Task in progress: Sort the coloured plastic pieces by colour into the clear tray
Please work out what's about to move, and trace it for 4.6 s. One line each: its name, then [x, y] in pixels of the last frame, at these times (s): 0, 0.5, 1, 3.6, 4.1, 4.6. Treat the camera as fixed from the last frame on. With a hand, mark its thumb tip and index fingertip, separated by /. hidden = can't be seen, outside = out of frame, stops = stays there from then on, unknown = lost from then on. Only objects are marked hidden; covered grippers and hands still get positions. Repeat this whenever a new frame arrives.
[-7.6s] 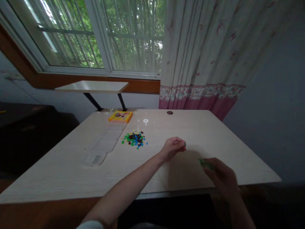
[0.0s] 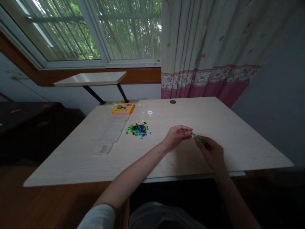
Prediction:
small green plastic brick model: [200, 138] [185, 136] [177, 141] hidden hidden hidden
left hand: [191, 133]/[191, 130] [185, 136]/[184, 132] [174, 138]/[175, 131] unknown
right hand: [196, 141]/[195, 138] [186, 138]/[181, 141] [181, 137]/[174, 145] unknown

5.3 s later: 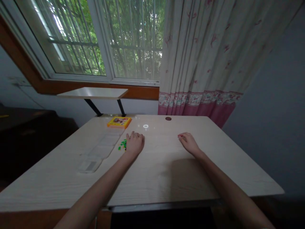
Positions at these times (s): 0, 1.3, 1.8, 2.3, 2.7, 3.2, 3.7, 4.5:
left hand: [143, 139]/[142, 137] [139, 136]/[134, 133] [160, 142]/[157, 140] [167, 143]/[162, 135] unknown
right hand: [180, 137]/[178, 137] [179, 137]/[178, 139] [176, 139]/[175, 135] [171, 144]/[174, 136] [171, 144]/[174, 136] unknown

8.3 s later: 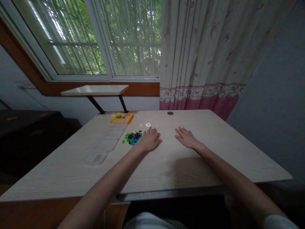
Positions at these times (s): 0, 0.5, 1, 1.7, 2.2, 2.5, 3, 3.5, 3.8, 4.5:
pile of coloured plastic pieces: [134, 137] [135, 137] [140, 136] [167, 145] [164, 146] [167, 147] [169, 147] [170, 147] [170, 147] [165, 148]
left hand: [161, 141]/[159, 134] [140, 144]/[130, 132] [144, 139]/[139, 128] [170, 149]/[167, 134] [163, 158]/[162, 136] [170, 157]/[169, 137] [174, 155]/[173, 142] [175, 155]/[173, 142] [175, 154]/[173, 142] [112, 148]/[104, 148]
right hand: [176, 135]/[176, 130] [151, 129]/[147, 127] [141, 133]/[137, 133] [168, 139]/[163, 141] [173, 140]/[168, 137] [175, 143]/[170, 140] [175, 150]/[174, 147] [175, 151]/[175, 149] [176, 150]/[175, 149] [177, 146]/[176, 147]

